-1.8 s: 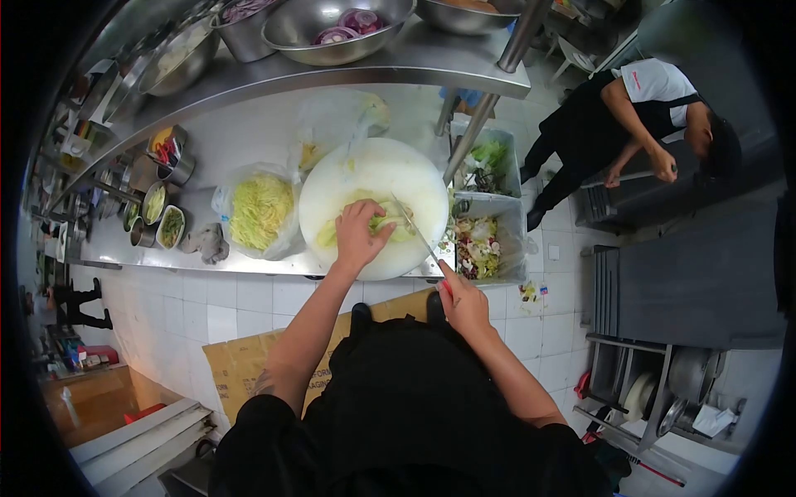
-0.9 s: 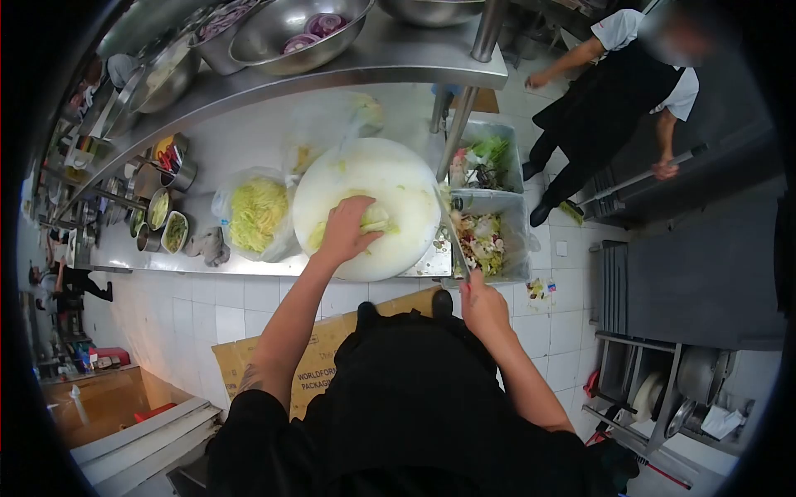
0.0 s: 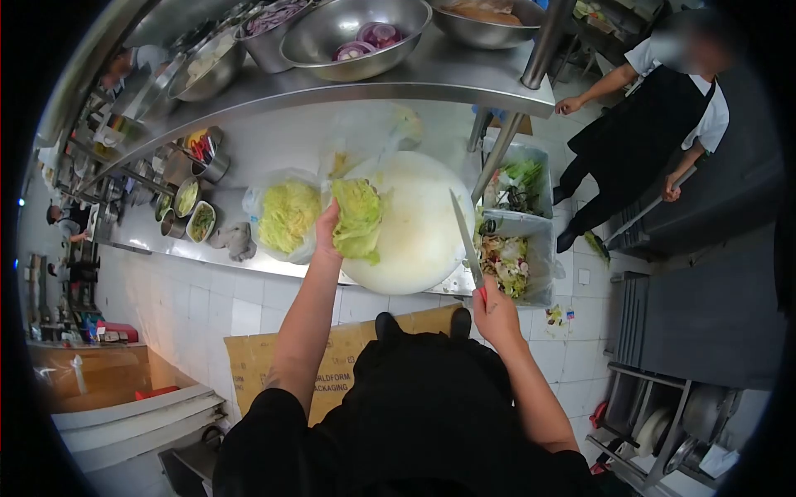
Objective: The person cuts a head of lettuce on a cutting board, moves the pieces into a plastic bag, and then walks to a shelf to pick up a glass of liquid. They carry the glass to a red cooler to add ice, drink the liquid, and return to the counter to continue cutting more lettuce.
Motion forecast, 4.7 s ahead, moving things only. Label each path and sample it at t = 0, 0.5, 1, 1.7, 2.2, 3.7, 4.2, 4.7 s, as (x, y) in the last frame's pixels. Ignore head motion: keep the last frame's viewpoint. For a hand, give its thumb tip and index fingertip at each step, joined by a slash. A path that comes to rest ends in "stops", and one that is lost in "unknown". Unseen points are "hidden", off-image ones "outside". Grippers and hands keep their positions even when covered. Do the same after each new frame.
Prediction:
red-handled kitchen knife: (470, 251) (462, 260) (460, 256) (465, 255) (466, 248) (423, 231) stops
leafy lettuce wedge: (357, 217) (338, 205) (389, 228) (391, 229) (386, 225) (402, 238) stops
left hand: (333, 196)/(363, 186) (348, 219)/(340, 187) (398, 246)/(388, 213) (429, 228)/(424, 198) (428, 216)/(425, 184) (402, 242)/(406, 233) stops
right hand: (472, 294)/(479, 284) (475, 300)/(480, 289) (477, 293)/(481, 282) (470, 298)/(472, 288) (477, 290)/(481, 276) (451, 265)/(458, 260) (446, 265)/(453, 260) (442, 267)/(450, 261)

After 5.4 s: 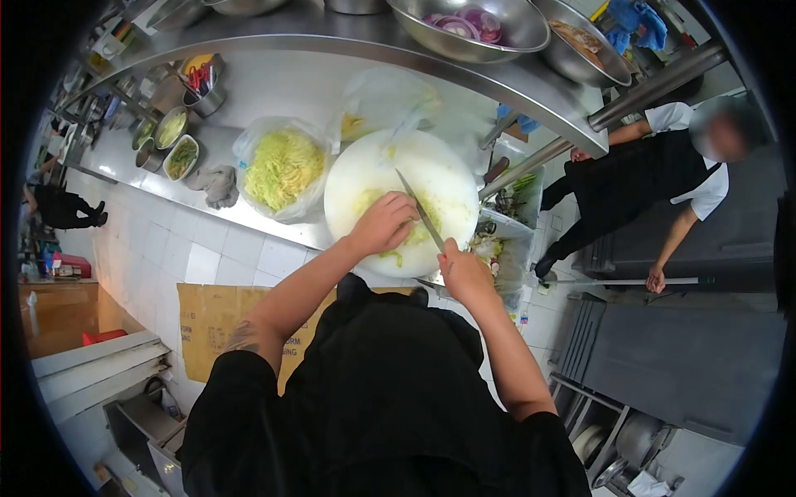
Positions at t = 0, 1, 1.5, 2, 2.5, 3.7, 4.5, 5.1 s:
red-handled kitchen knife: (428, 224) (425, 223) (417, 218) (419, 228) (422, 229) (407, 216) (411, 228) (427, 228)
left hand: (409, 226)/(415, 219) (408, 225)/(410, 221) (407, 227)/(409, 222) (406, 226)/(407, 221) (399, 229)/(403, 221) (395, 227)/(397, 220) (390, 226)/(393, 220) (373, 237)/(372, 213)
right hand: (438, 259)/(447, 255) (438, 259)/(446, 257) (430, 257)/(440, 254) (431, 260)/(441, 258) (436, 268)/(446, 265) (422, 253)/(432, 251) (423, 262)/(433, 258) (436, 265)/(447, 261)

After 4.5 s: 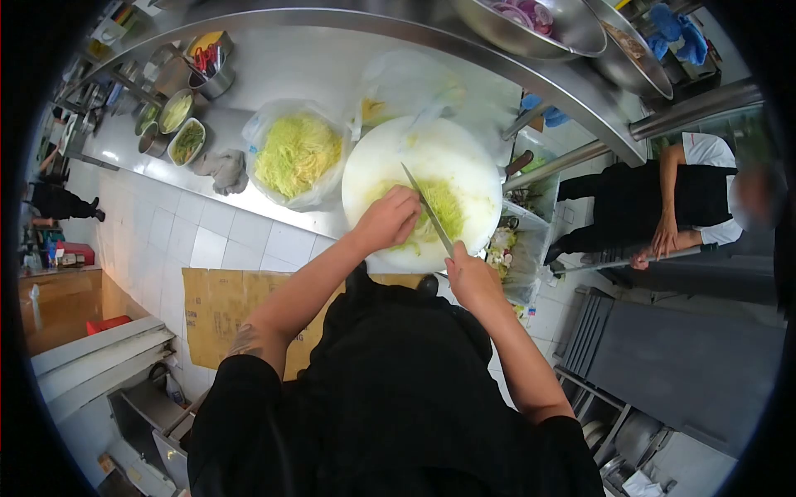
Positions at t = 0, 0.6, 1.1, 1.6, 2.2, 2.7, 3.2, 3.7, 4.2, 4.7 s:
red-handled kitchen knife: (435, 221) (451, 221) (453, 223) (450, 222) (444, 226) (442, 224) (444, 225) (432, 210) (438, 221) (446, 227)
left hand: (413, 219)/(417, 213) (395, 230)/(395, 205) (413, 228)/(413, 217) (419, 224)/(421, 219) stops
right hand: (446, 257)/(456, 253) (459, 260)/(469, 256) (460, 260)/(470, 256) (466, 265)/(474, 262) (457, 267)/(465, 264) (460, 265)/(467, 262) (461, 265)/(469, 263) (452, 252)/(460, 249) (453, 257)/(463, 252) (464, 267)/(474, 264)

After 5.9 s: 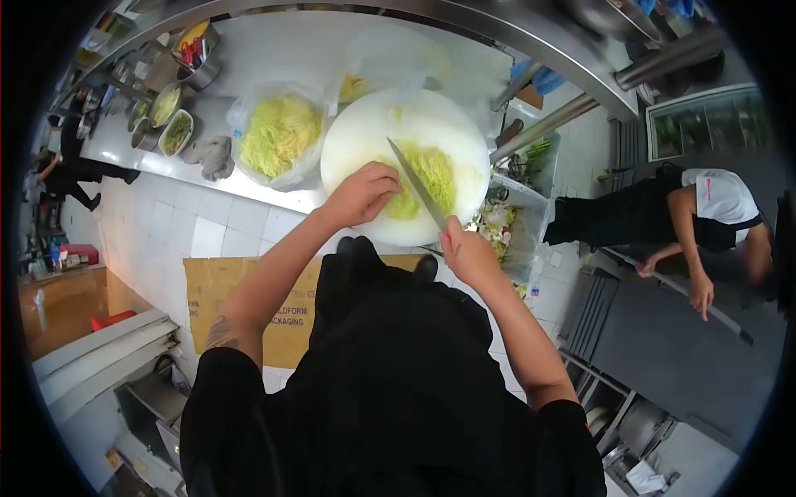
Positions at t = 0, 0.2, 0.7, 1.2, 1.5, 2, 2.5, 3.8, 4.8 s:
red-handled kitchen knife: (429, 203) (418, 196) (412, 189) (406, 192) (406, 191) (405, 192) (402, 192) (416, 202) (409, 201)
right hand: (443, 234)/(453, 231) (436, 238)/(447, 235) (427, 230)/(437, 226) (422, 230)/(431, 225) (421, 229)/(432, 224) (421, 227)/(434, 222) (416, 227)/(430, 221) (429, 239)/(442, 238) (425, 238)/(434, 235)

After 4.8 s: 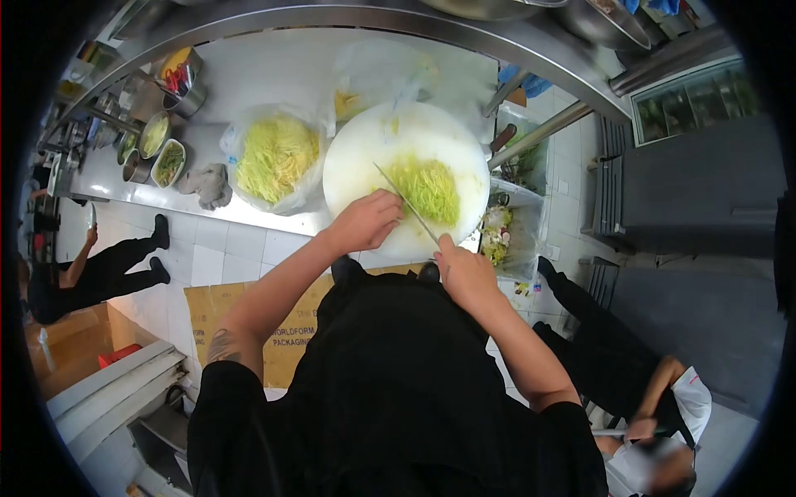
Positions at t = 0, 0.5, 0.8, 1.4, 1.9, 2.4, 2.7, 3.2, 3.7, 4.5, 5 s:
red-handled kitchen knife: (417, 216) (408, 204) (408, 211) (409, 217) (403, 216) (402, 219) (399, 220) (395, 222) (442, 199) (440, 235) (414, 228)
leafy lettuce wedge: (424, 190) (423, 193) (420, 193) (419, 191) (419, 191) (418, 192) (419, 193) (422, 192) (421, 190) (444, 198) (410, 187)
left hand: (394, 225)/(399, 218) (395, 223)/(398, 219) (392, 223)/(394, 220) (388, 225)/(391, 223) (382, 227)/(386, 226) (380, 228)/(383, 225) (380, 230)/(381, 227) (384, 237)/(383, 234) (423, 223)/(419, 218) (461, 222)/(457, 194) (422, 191)/(420, 177)

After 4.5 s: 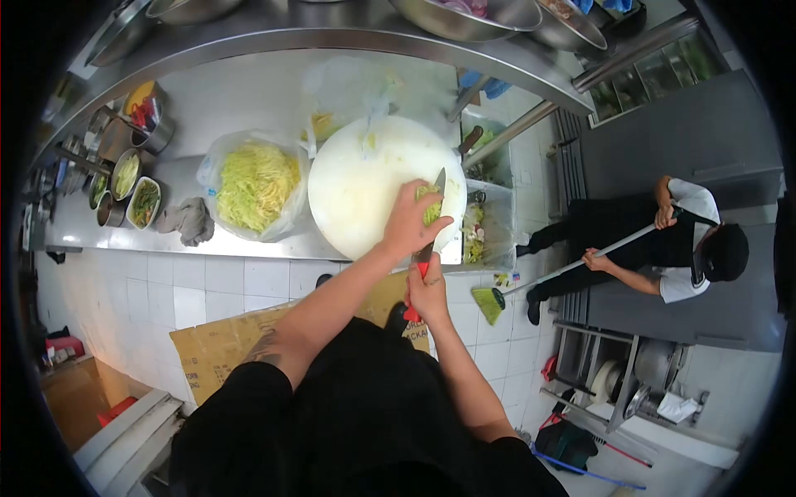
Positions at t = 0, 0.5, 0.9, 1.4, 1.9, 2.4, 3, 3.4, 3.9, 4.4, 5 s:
red-handled kitchen knife: (428, 239) (406, 235) (305, 228) (415, 249) (418, 203) (423, 184) (430, 207) stops
leafy lettuce wedge: (429, 204) (401, 197) (260, 185) hidden hidden hidden hidden hidden hidden hidden hidden
clear plastic bag: (357, 94) (357, 94) (357, 94) (357, 94) (364, 108) (370, 120) (458, 166) (554, 211) (587, 221) (589, 199) (534, 141)
lettuce head with browned stem: (393, 84) (393, 84) (393, 84) hidden hidden hidden (511, 122) (610, 206) (599, 188) (564, 174) (499, 263)
left hand: (448, 223)/(440, 198) (412, 199)/(409, 186) (271, 175)/(266, 156) (326, 137)/(338, 114) (368, 95)/(364, 93) (382, 83)/(381, 82) (529, 132)/(529, 142) (639, 197)/(631, 214) (608, 176)/(612, 177) (549, 147)/(562, 151) (483, 232)/(502, 236)
right hand: (413, 265)/(418, 261) (391, 267)/(394, 261) (304, 259)/(313, 257) (426, 294)/(431, 271) (446, 236)/(444, 211) (452, 193)/(459, 166) (531, 150)/(536, 153) (630, 196)/(629, 193) (643, 193)/(634, 194) (639, 180)/(631, 182) (580, 100)/(575, 102)

